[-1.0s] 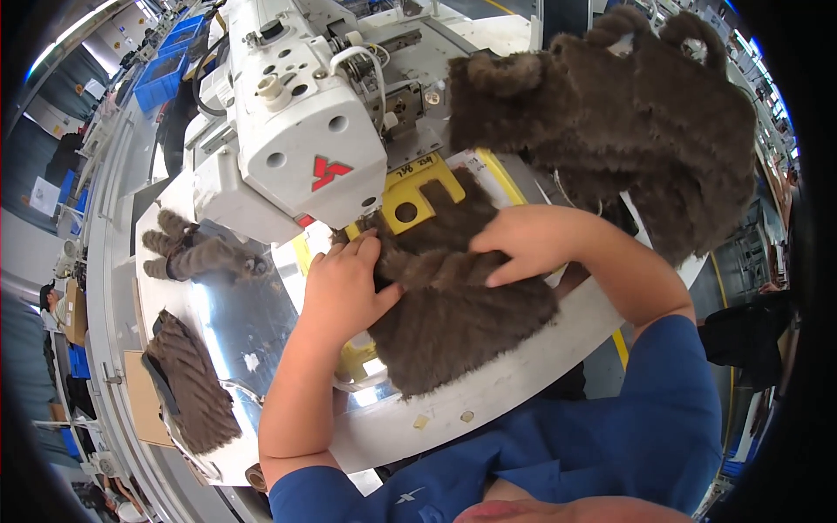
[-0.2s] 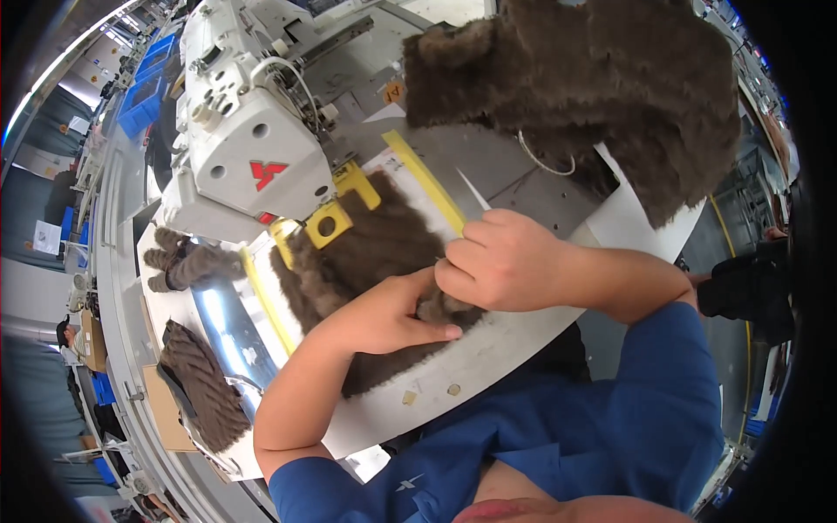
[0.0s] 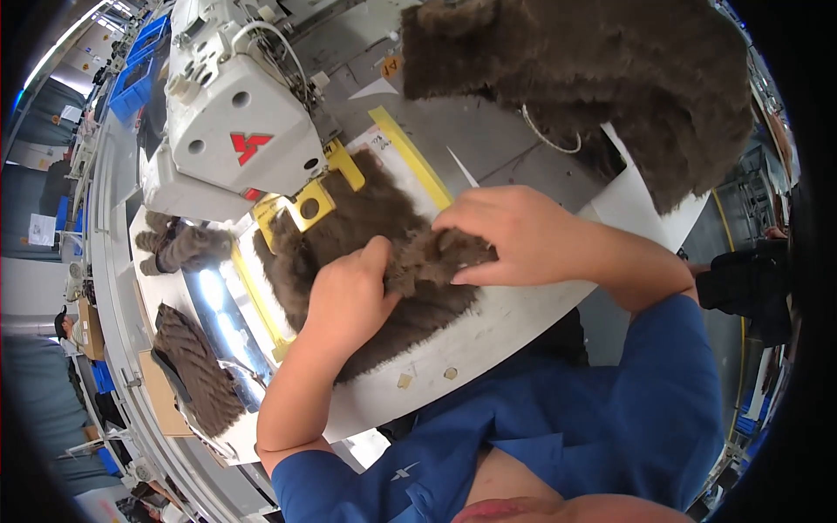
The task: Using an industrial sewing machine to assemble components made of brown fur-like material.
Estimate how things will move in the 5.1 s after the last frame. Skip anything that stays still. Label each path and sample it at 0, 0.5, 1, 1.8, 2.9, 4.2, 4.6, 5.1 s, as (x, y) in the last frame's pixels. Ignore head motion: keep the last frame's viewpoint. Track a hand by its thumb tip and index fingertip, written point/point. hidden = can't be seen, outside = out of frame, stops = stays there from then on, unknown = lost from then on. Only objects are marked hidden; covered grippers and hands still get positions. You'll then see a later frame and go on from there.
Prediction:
twisted brown fur strip: (399, 271) (400, 270) (386, 275) (368, 277) (372, 276) (369, 278) (370, 278) (373, 270)
left hand: (405, 295)/(387, 266) (422, 292)/(404, 258) (396, 277)/(393, 269) (331, 243)/(338, 202) (339, 216)/(339, 209) (336, 215)/(339, 199) (340, 212)/(340, 201) (342, 237)/(347, 202)
right hand: (464, 277)/(444, 232) (433, 274)/(421, 247) (389, 296)/(391, 265) (344, 184)/(347, 168) (347, 166)/(351, 156) (374, 181)/(361, 185) (375, 178)/(362, 183) (370, 169)/(351, 179)

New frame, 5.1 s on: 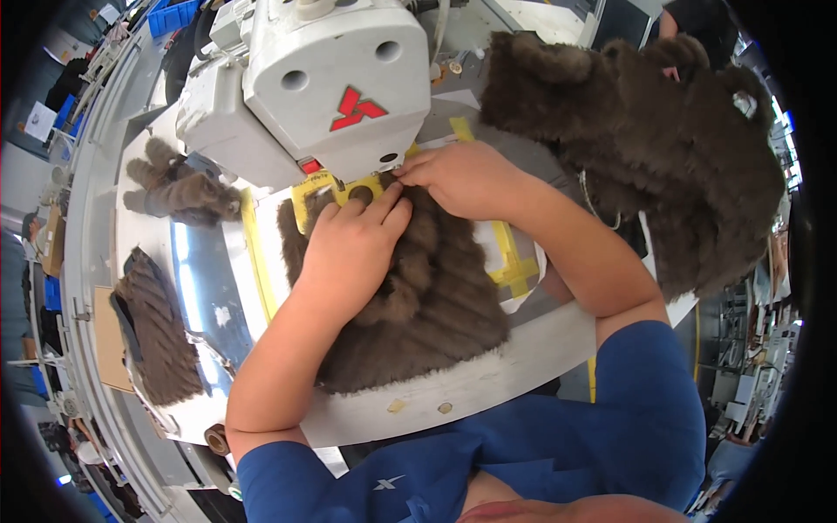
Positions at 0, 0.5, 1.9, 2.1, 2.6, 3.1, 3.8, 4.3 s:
twisted brown fur strip: (403, 285) (418, 288) (399, 271) (393, 270) (385, 274) (395, 294) (394, 276) (446, 283)
brown ribbed fur panel: (405, 288) (405, 288) (393, 271) (392, 271) (392, 278) (396, 289) (386, 278) (386, 278)
left hand: (380, 241)/(400, 206) (397, 246)/(411, 220) (364, 229)/(381, 199) (370, 223)/(379, 206) (361, 231)/(377, 206) (380, 273)/(391, 223) (380, 266)/(397, 215) (425, 254)/(431, 227)
right hand: (431, 180)/(405, 182) (434, 171)/(405, 174) (438, 201)/(407, 183) (428, 204)/(398, 190) (421, 205)/(395, 199) (430, 222)/(411, 219) (491, 467)/(537, 408) (457, 449)/(519, 417)

